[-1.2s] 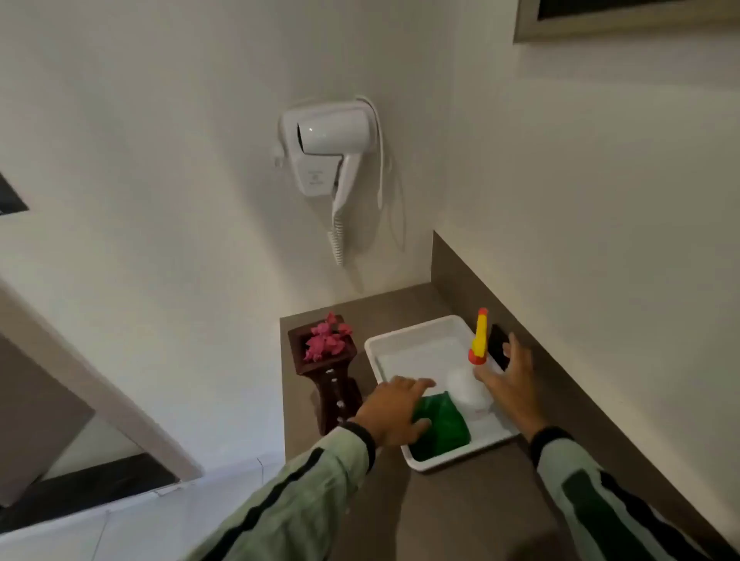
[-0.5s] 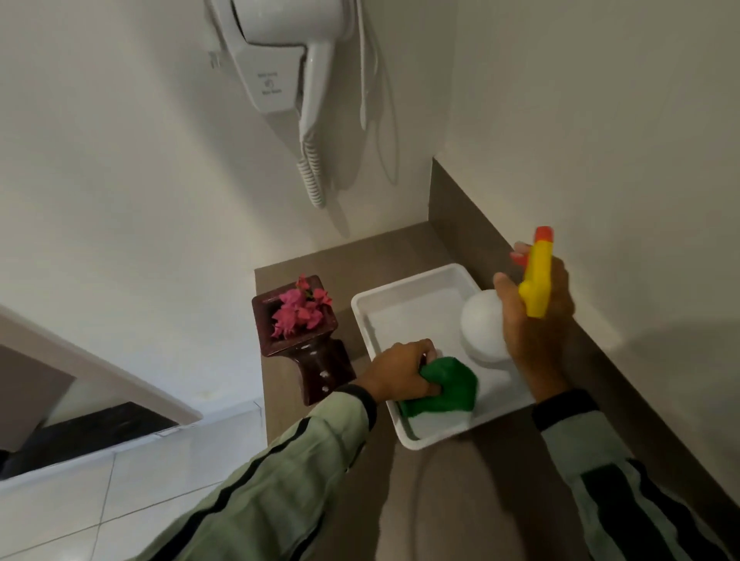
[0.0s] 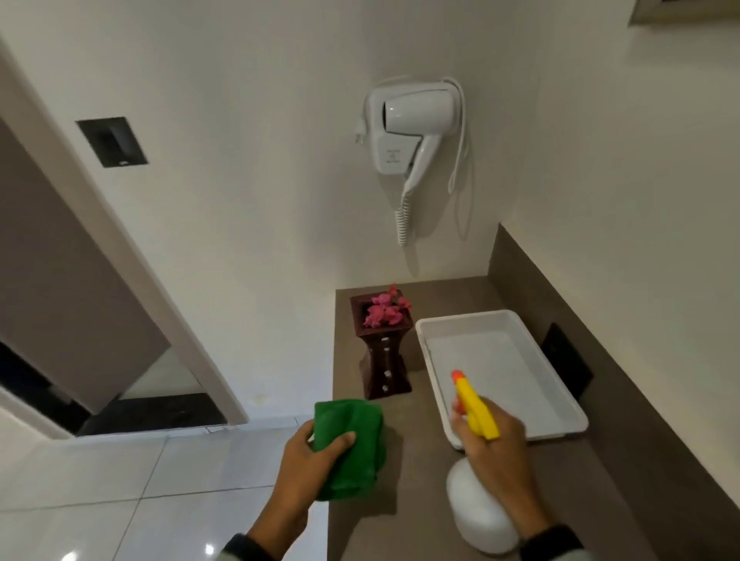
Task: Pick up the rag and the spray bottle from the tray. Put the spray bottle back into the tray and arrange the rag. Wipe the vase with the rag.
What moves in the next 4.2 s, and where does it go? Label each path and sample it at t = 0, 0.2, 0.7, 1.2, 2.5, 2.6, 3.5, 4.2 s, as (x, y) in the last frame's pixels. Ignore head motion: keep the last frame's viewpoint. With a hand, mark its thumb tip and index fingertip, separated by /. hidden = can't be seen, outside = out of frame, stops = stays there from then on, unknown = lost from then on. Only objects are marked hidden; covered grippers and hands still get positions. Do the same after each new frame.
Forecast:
green rag: (350, 448) (321, 472) (342, 443) (363, 415) (391, 373) (390, 375) (395, 334) (397, 357)
white spray bottle with yellow and red nozzle: (481, 472) (450, 496) (495, 439) (525, 383) (523, 370) stops
left hand: (354, 434)/(340, 423) (327, 466)/(315, 456) (346, 456)/(335, 423) (356, 413)/(331, 388) (386, 320)/(367, 289) stops
right hand: (451, 413)/(451, 413) (415, 422)/(432, 450) (491, 368)/(494, 387) (518, 357)/(530, 366) (365, 394)/(391, 367) (366, 397)/(389, 367) (368, 346)/(412, 328) (383, 372)/(411, 348)

